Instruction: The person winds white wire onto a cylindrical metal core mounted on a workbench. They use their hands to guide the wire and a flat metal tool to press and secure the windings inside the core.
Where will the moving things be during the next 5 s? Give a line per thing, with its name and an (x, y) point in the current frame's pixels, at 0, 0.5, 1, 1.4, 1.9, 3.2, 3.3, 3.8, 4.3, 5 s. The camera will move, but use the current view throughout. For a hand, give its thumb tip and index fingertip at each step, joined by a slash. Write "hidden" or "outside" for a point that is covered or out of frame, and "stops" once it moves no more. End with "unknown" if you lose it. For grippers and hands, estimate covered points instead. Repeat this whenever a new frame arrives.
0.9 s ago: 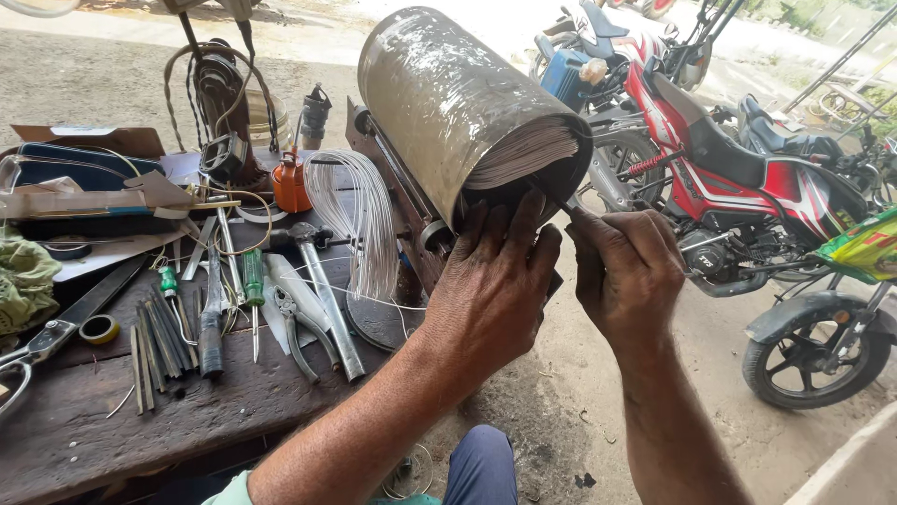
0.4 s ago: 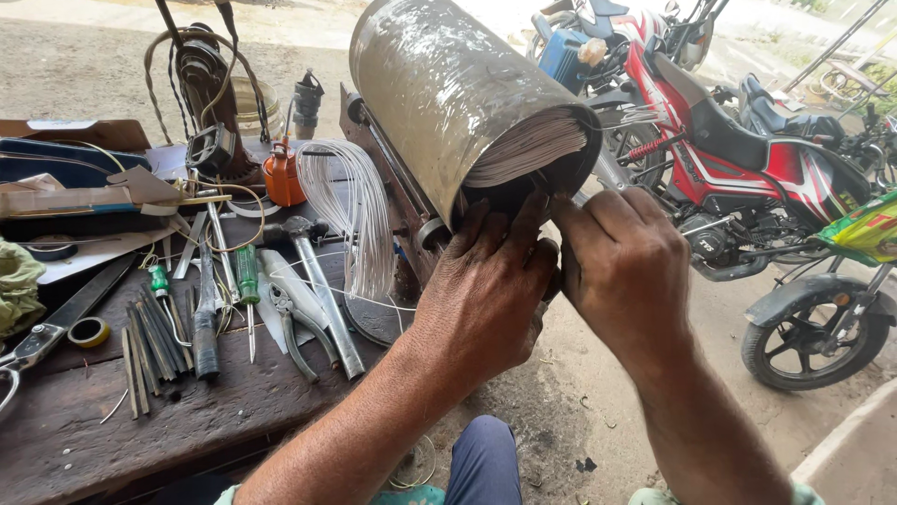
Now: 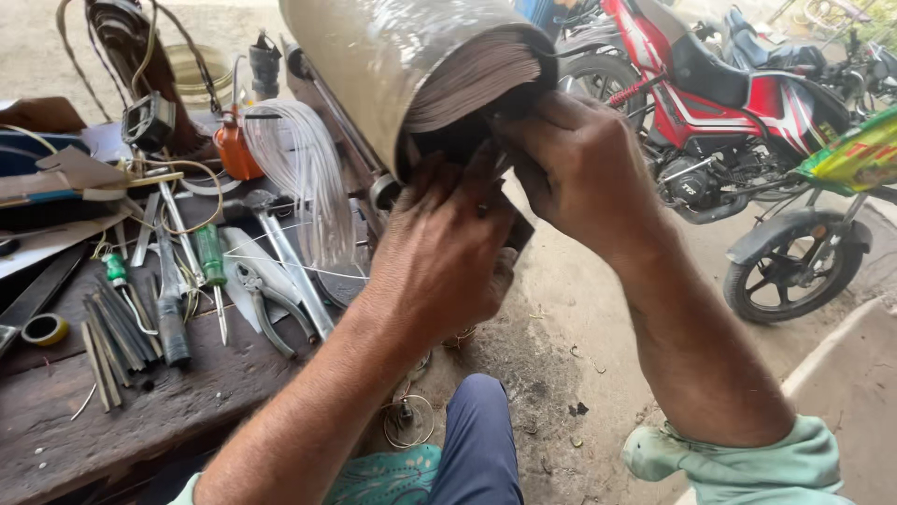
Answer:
cylindrical metal motor core: (428, 63) (427, 73) (430, 106) (434, 112) (429, 83) (429, 83) (429, 83) (429, 83) (424, 56) (427, 51)
thin flat dark strip: hidden hidden hidden hidden hidden hidden (362, 364) (531, 203) (497, 199) hidden
left hand: (490, 266)/(498, 227) (494, 275)/(495, 227) (488, 288)/(488, 262) (485, 267)/(493, 251) (306, 345)/(284, 309) (163, 382)/(150, 373) (260, 371)/(250, 357) (399, 220)/(333, 147) (397, 169)/(299, 75) (392, 213)/(318, 90)
right hand: (518, 160)/(504, 129) (529, 161)/(550, 45) (499, 109)/(536, 69) (484, 83)/(525, 63) (546, 177)/(580, 158) (377, 429)/(378, 335) (393, 415)/(397, 330) (535, 214)/(552, 209) (480, 199)/(492, 182) (427, 212)/(424, 179)

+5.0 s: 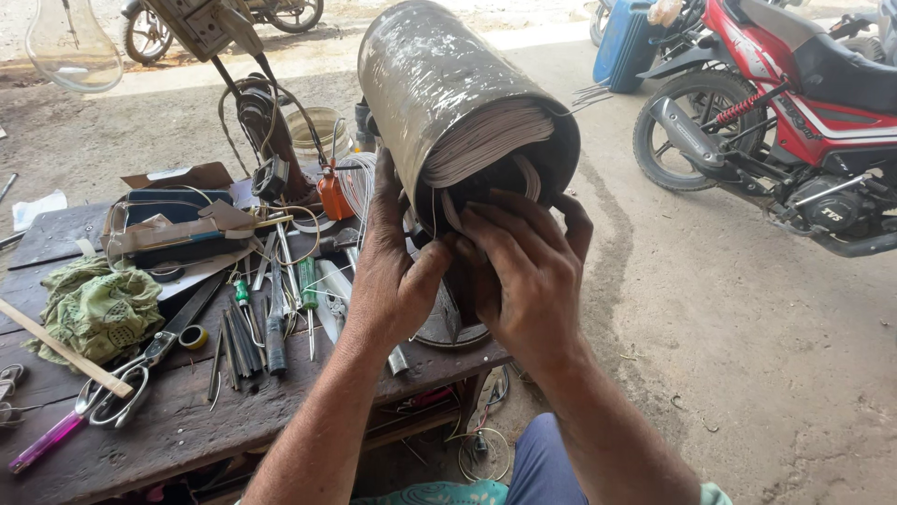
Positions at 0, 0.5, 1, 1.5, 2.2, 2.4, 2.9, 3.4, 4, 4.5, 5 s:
cylindrical metal motor core: (467, 109) (469, 112) (470, 118) (475, 119) (478, 114) (467, 122) (462, 117) (462, 117) (462, 117) (473, 103) (464, 89)
rotating metal stand: (455, 295) (455, 295) (455, 295) (455, 295) (455, 295) (455, 295) (455, 295) (455, 295) (455, 295) (456, 221) (425, 223)
coil of white wire: (357, 182) (357, 182) (357, 182) (357, 182) (357, 182) (357, 182) (357, 182) (357, 182) (357, 182) (389, 250) (455, 263)
left hand: (441, 250)/(381, 149) (453, 244)/(383, 145) (437, 217)/(382, 137) (418, 202)/(394, 106) (428, 188)/(400, 96) (443, 215)/(392, 141) (428, 230)/(429, 191) (425, 251)/(429, 234) (470, 304)/(475, 274) (579, 360)/(585, 287) (308, 225)/(308, 204)
right hand: (474, 248)/(468, 219) (472, 256)/(486, 230) (473, 238)/(482, 226) (464, 201)/(466, 186) (476, 183)/(488, 172) (481, 239)/(484, 189) (508, 196)/(527, 187) (491, 253)/(498, 235) (535, 220)/(586, 179) (562, 182)/(579, 117) (479, 70)/(475, 33)

